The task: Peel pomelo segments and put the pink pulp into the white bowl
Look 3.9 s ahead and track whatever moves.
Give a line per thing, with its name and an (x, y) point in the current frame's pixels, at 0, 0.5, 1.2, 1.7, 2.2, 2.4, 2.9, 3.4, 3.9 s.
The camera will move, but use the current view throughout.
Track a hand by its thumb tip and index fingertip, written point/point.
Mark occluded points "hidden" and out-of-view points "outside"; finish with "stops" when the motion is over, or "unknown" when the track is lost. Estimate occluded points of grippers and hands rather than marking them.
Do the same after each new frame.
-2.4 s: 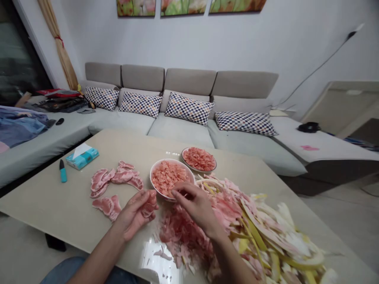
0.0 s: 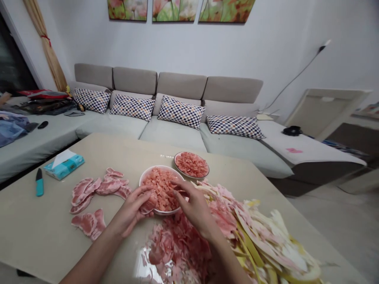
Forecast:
pink pomelo segment: (148, 204) (158, 202) (166, 193) (164, 196) (150, 204) (146, 202) (150, 201) (156, 194) (156, 195)
left hand: (153, 193)/(154, 187) (160, 203)/(158, 187) (161, 200)/(172, 181) (162, 199)/(163, 194) (150, 205)/(151, 198) (151, 205)/(151, 198) (152, 199)/(155, 196) (157, 194)/(158, 191) (156, 194)/(155, 190)
right hand: (175, 190)/(170, 182) (162, 198)/(156, 195) (170, 193)/(164, 186) (171, 193)/(164, 185) (153, 211)/(152, 198) (153, 206)/(149, 198) (160, 197)/(156, 193) (161, 195)/(158, 192) (161, 196)/(159, 194)

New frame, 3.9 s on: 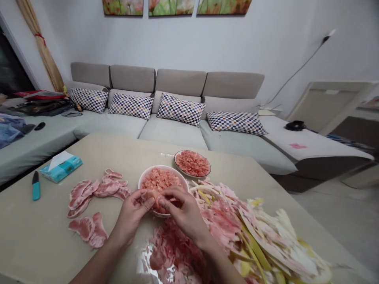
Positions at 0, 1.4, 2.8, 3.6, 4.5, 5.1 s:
pink pomelo segment: (155, 198) (156, 196) (158, 206) (162, 191) (166, 187) (169, 186)
left hand: (155, 197)/(154, 192) (152, 198)/(150, 189) (156, 202)/(156, 198) (162, 194)/(163, 185) (164, 187)/(161, 183) (168, 188)/(168, 180)
right hand: (160, 198)/(158, 197) (165, 197)/(160, 185) (152, 211)/(157, 201) (164, 192)/(161, 186) (170, 187)/(167, 185) (174, 185)/(167, 179)

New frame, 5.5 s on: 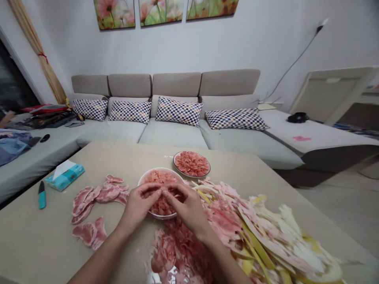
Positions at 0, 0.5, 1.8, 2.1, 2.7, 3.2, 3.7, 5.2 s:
pink pomelo segment: (163, 190) (154, 191) (169, 188) hidden hidden hidden hidden hidden
pink pomelo segment: hidden hidden hidden (129, 222) (129, 222) (126, 222) (139, 207) (139, 212)
left hand: (162, 190)/(162, 185) (157, 188)/(157, 184) (164, 189)/(169, 189) (157, 185)/(163, 183) (135, 198)/(138, 198) (128, 223)/(132, 216) (144, 214)/(136, 191) (146, 218)/(146, 202)
right hand: (164, 191)/(162, 188) (172, 188)/(167, 180) (173, 185)/(170, 186) (177, 187)/(172, 185) (174, 189)/(169, 187) (160, 204)/(153, 205) (151, 210)/(148, 207) (160, 224)/(155, 226)

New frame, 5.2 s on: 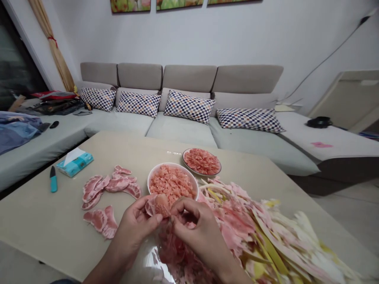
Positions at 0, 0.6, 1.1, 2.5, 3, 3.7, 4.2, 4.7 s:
pink pomelo segment: (158, 206) (155, 210) (152, 218) (154, 217) (158, 207) (168, 196) (172, 200) (171, 203)
left hand: (164, 213)/(161, 196) (165, 218)/(160, 195) (166, 224)/(165, 216) (167, 224)/(167, 210) (170, 206)/(165, 201) (180, 194)/(173, 189) (178, 196)/(172, 190) (182, 204)/(177, 199)
right hand: (177, 220)/(173, 221) (174, 220)/(169, 226) (174, 222)/(170, 229) (173, 217)/(169, 222) (180, 210)/(174, 212) (196, 195)/(194, 197) (191, 200)/(186, 201) (187, 201)/(185, 207)

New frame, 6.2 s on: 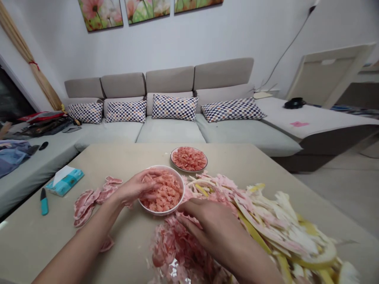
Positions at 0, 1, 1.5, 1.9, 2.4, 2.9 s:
pink pomelo segment: (148, 181) (152, 182) (157, 187) stops
left hand: (160, 182)/(160, 174) (160, 185)/(158, 174) (156, 190)/(154, 181) (154, 184)/(155, 179) (159, 185)/(159, 184) (157, 185)/(159, 182)

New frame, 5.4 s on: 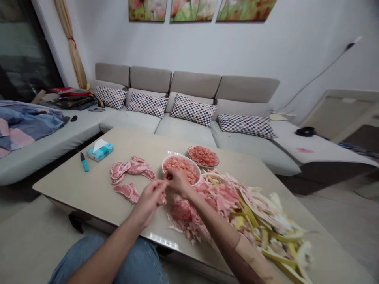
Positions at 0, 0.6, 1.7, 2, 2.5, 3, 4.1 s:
pink pomelo segment: (160, 197) (157, 198) (180, 181) (186, 175) (184, 180) (182, 184) (181, 188)
left hand: (167, 183)/(168, 186) (161, 191)/(159, 190) (185, 180)/(180, 172) (191, 177)/(182, 167) (189, 179)/(181, 173) (183, 183)/(182, 178) (180, 184)/(180, 181)

